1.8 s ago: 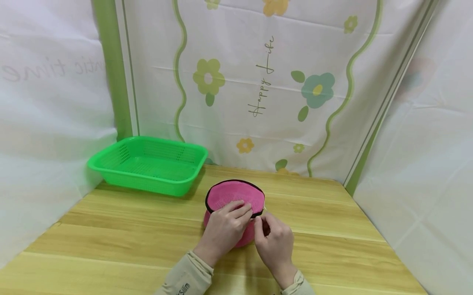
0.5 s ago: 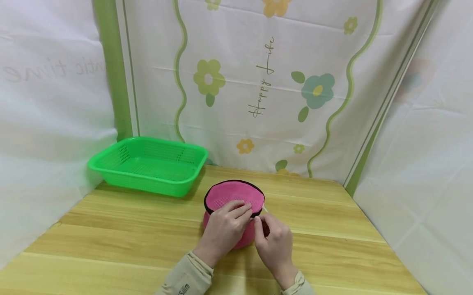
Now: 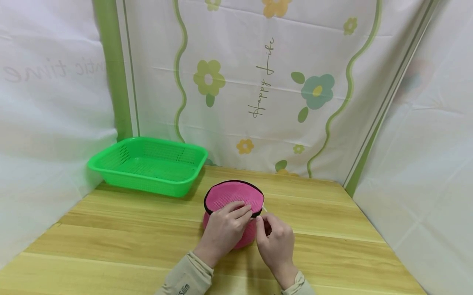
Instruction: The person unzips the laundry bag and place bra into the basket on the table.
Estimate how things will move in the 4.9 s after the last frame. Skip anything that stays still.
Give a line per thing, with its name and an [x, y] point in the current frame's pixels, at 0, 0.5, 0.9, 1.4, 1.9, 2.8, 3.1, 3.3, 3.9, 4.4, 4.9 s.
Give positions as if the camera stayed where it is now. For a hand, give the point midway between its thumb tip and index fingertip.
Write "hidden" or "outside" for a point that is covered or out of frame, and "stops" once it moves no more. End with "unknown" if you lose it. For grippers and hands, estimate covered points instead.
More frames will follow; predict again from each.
left hand: [253, 217] [253, 217] [253, 217] [252, 216] [252, 217] [252, 217] [252, 217] [253, 218] [249, 210] [227, 204] [213, 203]
right hand: [259, 223] [262, 222] [261, 222] [257, 224] [260, 223] [262, 222] [262, 222] [261, 223] [268, 225] [275, 225] [264, 209]

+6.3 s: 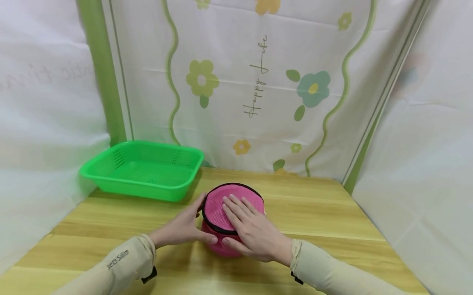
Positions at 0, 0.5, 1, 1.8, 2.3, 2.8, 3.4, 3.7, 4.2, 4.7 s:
right hand: [222, 225] [222, 220] [223, 218] [218, 228] [224, 224] [229, 221] [238, 212] [246, 206] [259, 199] [267, 199]

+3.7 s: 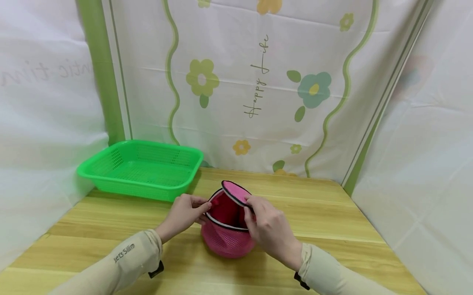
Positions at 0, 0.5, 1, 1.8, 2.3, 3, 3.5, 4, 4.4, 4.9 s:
right hand: [246, 208] [260, 201] [267, 201] [280, 200] [284, 204] [293, 203] [301, 205] [304, 214] [304, 219] [290, 216]

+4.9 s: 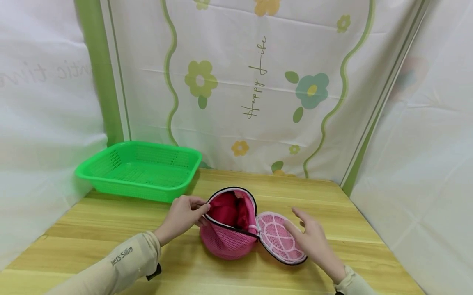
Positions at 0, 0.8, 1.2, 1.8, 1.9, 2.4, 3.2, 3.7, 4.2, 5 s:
red bra: [227, 210] [227, 210] [227, 210] [227, 210] [227, 210] [227, 210] [227, 210] [227, 210] [241, 212] [240, 214]
left hand: [210, 210] [208, 207] [207, 199] [212, 195] [214, 195] [230, 198] [239, 216] [243, 220] [241, 220] [234, 216]
right hand: [289, 216] [255, 237] [254, 239] [253, 240] [253, 241] [249, 240] [249, 241] [250, 240] stops

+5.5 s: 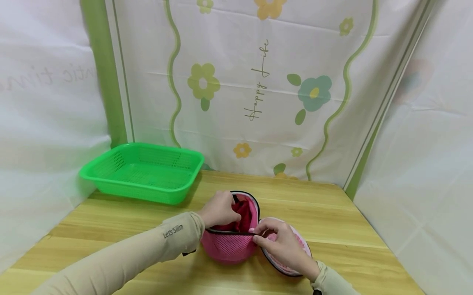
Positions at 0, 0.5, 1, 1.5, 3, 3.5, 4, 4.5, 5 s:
red bra: [236, 216] [235, 211] [234, 208] [236, 202] [231, 175] [226, 164] [222, 157] [219, 159] hidden
left hand: [232, 218] [232, 215] [231, 211] [231, 203] [223, 169] [218, 157] [214, 150] [211, 154] unknown

